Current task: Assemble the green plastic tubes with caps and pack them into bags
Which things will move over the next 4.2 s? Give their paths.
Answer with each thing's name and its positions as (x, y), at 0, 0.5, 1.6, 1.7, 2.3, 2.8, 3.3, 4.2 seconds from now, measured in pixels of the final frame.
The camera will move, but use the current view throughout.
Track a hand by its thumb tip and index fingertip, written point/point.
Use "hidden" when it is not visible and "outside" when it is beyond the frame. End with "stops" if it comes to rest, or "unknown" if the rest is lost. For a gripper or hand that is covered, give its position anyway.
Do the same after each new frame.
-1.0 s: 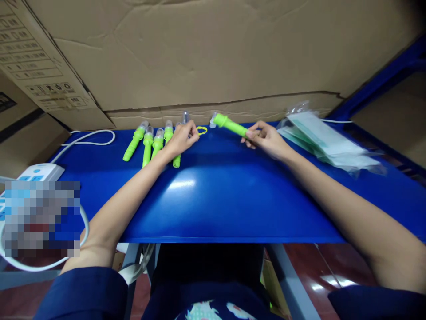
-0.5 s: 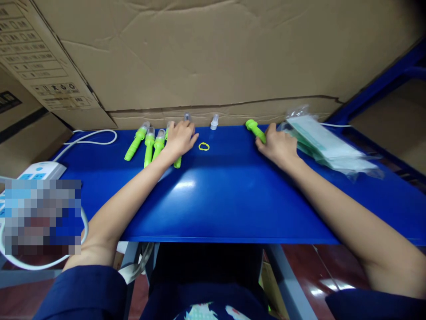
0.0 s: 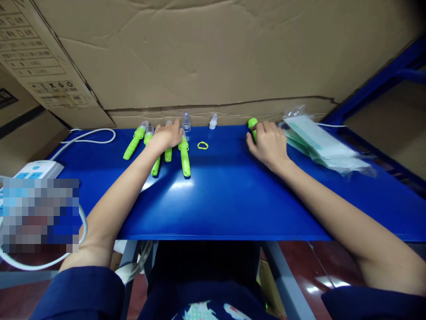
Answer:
green plastic tube: (185, 158) (204, 163) (223, 148) (224, 148) (219, 153) (217, 152) (219, 146) (248, 122)
clear plastic cap: hidden (182, 150) (200, 149) (201, 149) (192, 151) (190, 150) (192, 143) (195, 131)
left hand: (181, 132)/(179, 122) (185, 158)/(186, 150) (210, 140)/(190, 153) (209, 140)/(189, 155) (204, 147)/(193, 158) (203, 147)/(195, 155) (200, 149)/(197, 140) (196, 128)/(194, 133)
right hand: (248, 135)/(251, 132) (211, 162)/(208, 164) (228, 148)/(224, 148) (227, 150)/(225, 148) (223, 156)/(222, 152) (225, 153)/(221, 150) (226, 151)/(224, 143) (254, 127)/(257, 119)

